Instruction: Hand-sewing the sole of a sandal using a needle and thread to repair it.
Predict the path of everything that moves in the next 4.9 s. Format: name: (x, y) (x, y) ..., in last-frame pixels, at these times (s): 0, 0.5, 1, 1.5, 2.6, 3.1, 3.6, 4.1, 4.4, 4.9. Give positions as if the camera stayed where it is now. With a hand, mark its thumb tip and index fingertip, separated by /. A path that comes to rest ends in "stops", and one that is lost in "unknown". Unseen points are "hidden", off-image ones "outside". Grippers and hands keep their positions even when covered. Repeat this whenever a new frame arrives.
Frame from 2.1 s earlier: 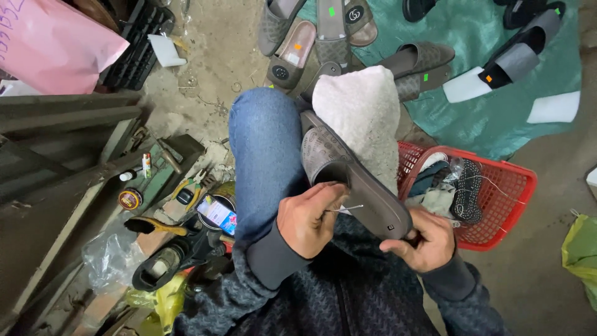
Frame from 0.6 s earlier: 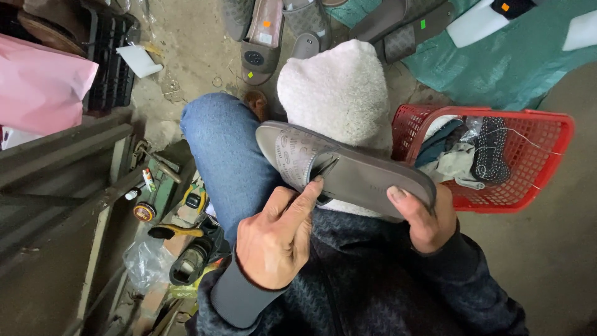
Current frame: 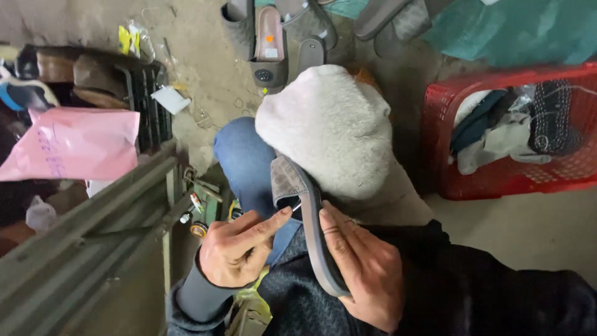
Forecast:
gray patterned slide sandal: (306, 215) (317, 206) (281, 228) (285, 230) (285, 229) (285, 229) (285, 216) (268, 223) (301, 213) (259, 237)
sewing awl needle: (291, 210) (306, 197) (259, 215) (262, 219) (270, 220) (272, 220) (269, 210) (227, 233) (250, 232) (248, 241)
thin dark sewing thread: hidden hidden hidden (317, 169) (288, 244) (299, 211) (290, 208) (281, 206) (277, 207) (270, 210)
left hand: (264, 230)/(285, 210) (284, 218)/(304, 196) (257, 225)/(259, 216) (260, 226)/(267, 221) (268, 227)/(278, 221) (271, 224)/(278, 219) (276, 217)/(276, 206) (247, 234)/(228, 245) (263, 236)/(244, 246) (262, 231)/(267, 220)
right hand: (325, 252)/(324, 213) (333, 230)/(332, 203) (352, 257)/(343, 212) (345, 174)/(337, 161) (307, 269)/(311, 276) (306, 212)/(292, 200) (314, 185)/(302, 191) (310, 204)/(293, 199) (349, 211)/(337, 221) (307, 323)/(295, 273)

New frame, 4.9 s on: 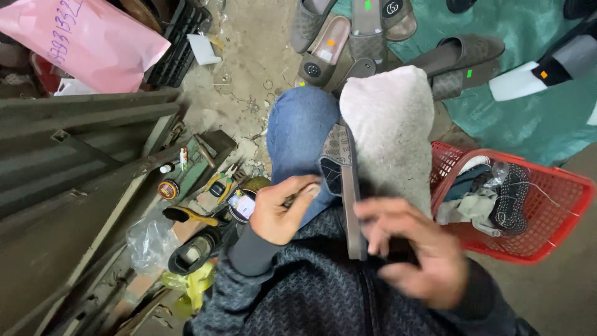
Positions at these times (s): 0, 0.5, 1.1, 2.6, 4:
gray patterned slide sandal: (345, 185) (367, 180) (379, 176) stops
sewing awl needle: (295, 197) (335, 191) (333, 197) (359, 189) hidden
thin dark sewing thread: (331, 175) (349, 174) hidden hidden hidden
left hand: (317, 190)/(320, 183) (341, 184)/(329, 197) (348, 187)/(347, 186) (359, 178)/(361, 183) (363, 202)/(374, 203)
right hand: (378, 274)/(370, 228) (376, 259)/(396, 213) (410, 247)/(427, 216) (409, 241)/(414, 206) (411, 271)/(415, 177)

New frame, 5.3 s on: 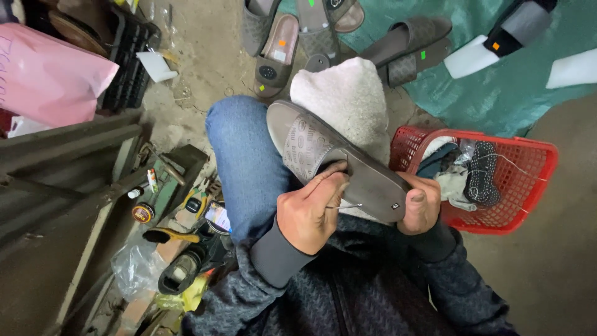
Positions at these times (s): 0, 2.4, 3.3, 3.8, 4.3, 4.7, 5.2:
gray patterned slide sandal: (336, 163) (271, 192) (328, 158) (338, 171) (328, 189) (313, 198) (313, 198)
sewing awl needle: (340, 207) (173, 200) hidden hidden hidden (287, 226) (302, 232)
left hand: (346, 182)/(352, 181) (194, 178)/(204, 158) (289, 208)/(291, 169) (318, 224)/(322, 212) (324, 210)/(327, 204) (305, 211)/(308, 209) (304, 213)/(310, 208)
right hand: (415, 191)/(396, 183) (445, 197)/(484, 175) (352, 199)/(364, 182) (359, 207)/(358, 183) (336, 227)/(341, 207) (338, 203)/(338, 207) (341, 210)/(363, 231)

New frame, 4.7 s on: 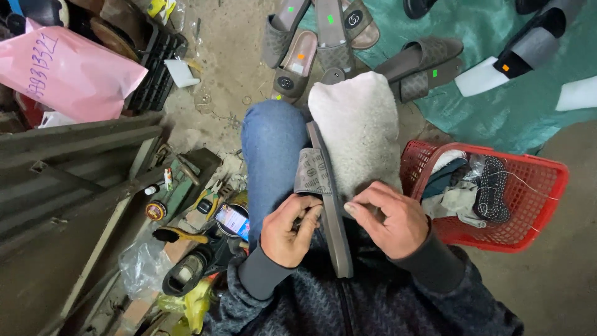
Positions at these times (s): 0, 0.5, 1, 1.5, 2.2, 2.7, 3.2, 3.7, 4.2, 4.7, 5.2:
gray patterned slide sandal: (326, 196) (325, 196) (330, 192) (390, 148) (375, 142) (374, 140) (381, 147) (383, 157) (369, 171) (358, 168) (371, 161)
sewing awl needle: (300, 220) (315, 227) hidden hidden hidden (147, 155) hidden hidden hidden hidden hidden
small lighter with red button: (168, 178) (168, 178) (168, 178) hidden hidden (157, 163) (254, 172) (328, 189) (266, 175) (249, 176) (158, 167)
left hand: (318, 208)/(321, 206) (317, 209)/(323, 205) (221, 188)/(227, 188) (178, 190)/(158, 176) (173, 179)/(167, 181) (163, 167)/(154, 166) (252, 173)/(254, 157) (325, 194)/(330, 174) (274, 182)/(266, 162) (257, 176)/(248, 162) (162, 167)/(159, 164)
right hand: (351, 201)/(350, 206) (352, 210)/(373, 231) (337, 254)/(359, 204) (432, 183)/(428, 163) (397, 166)/(417, 139) (415, 154)/(417, 140) (422, 162)/(421, 146) (404, 179)/(413, 151) (399, 191)/(402, 162) (393, 192)/(398, 163) (398, 180)/(406, 165)

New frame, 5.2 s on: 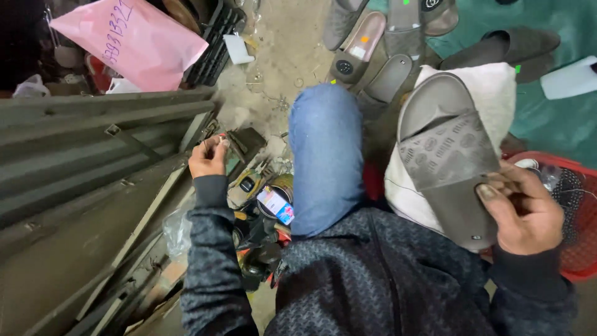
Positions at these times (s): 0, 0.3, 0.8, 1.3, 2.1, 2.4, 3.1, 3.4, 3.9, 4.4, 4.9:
gray patterned slide sandal: (452, 163) (458, 164) (431, 158) (410, 193) (410, 194) (400, 196) (405, 192) (401, 193) (403, 199) stops
sewing awl needle: hidden (229, 146) (273, 168) (391, 229) (396, 239) (403, 236) (390, 227) (385, 223) (329, 216) (404, 216) (418, 220)
small lighter with red button: (220, 143) (225, 145) (232, 149) (238, 152) stops
thin dark sewing thread: (451, 223) (451, 223) (451, 223) (451, 223) (451, 223) (451, 223) (451, 223) (451, 223) (451, 223) (407, 216) (410, 214)
left hand: (224, 143)/(220, 139) (231, 148)/(224, 150) (232, 134)/(231, 141) (404, 210)/(411, 183) (408, 211)/(392, 224) (388, 206)/(380, 227) (409, 205)/(408, 218) (395, 201)/(384, 219) (353, 210)/(350, 207) (375, 240)/(393, 222) (387, 244)/(408, 225)
right hand: (485, 188)/(495, 172) (491, 193)/(506, 168) (450, 191)/(470, 162) (411, 220)/(427, 190) (409, 217)/(424, 184) (400, 222)/(416, 188) (411, 224)/(423, 182) (406, 222)/(419, 184) (424, 220)/(429, 190) (432, 231)/(429, 195) (434, 236)/(434, 201)

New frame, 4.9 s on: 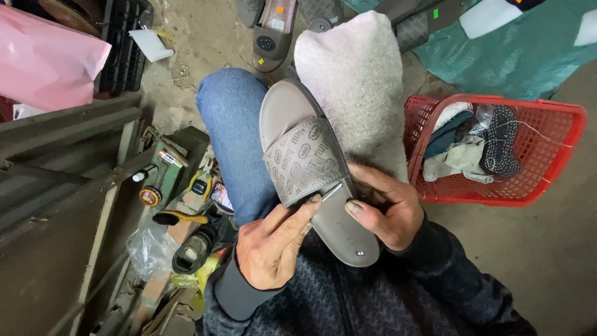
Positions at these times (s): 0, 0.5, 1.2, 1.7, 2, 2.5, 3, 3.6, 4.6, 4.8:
gray patterned slide sandal: (315, 174) (322, 172) (324, 175) (326, 175) (321, 174) (321, 173) (330, 168) (337, 167) (351, 165) (351, 165)
sewing awl needle: (325, 194) (324, 194) (315, 191) (309, 189) (311, 180) (266, 205) (322, 200) (332, 179) (342, 174) (342, 172)
thin dark sewing thread: (334, 186) (334, 182) (321, 183) (348, 173) (359, 172) (381, 150) stops
left hand: (300, 225)/(313, 202) (298, 220)/(309, 198) (272, 230)/(280, 212) (321, 187)/(318, 189) (313, 186)/(313, 188) (287, 199)/(281, 189) (292, 231)/(307, 204) (308, 215)/(328, 186) (320, 208)/(342, 178) (324, 208)/(341, 178)
right hand: (352, 205)/(348, 169) (353, 201)/(352, 167) (347, 201)/(346, 167) (355, 182)/(351, 185) (385, 174)/(399, 196) (346, 222)/(346, 169) (379, 196)/(363, 164) (385, 196)/(367, 166) (401, 187)/(382, 165) (402, 187)/(384, 165)

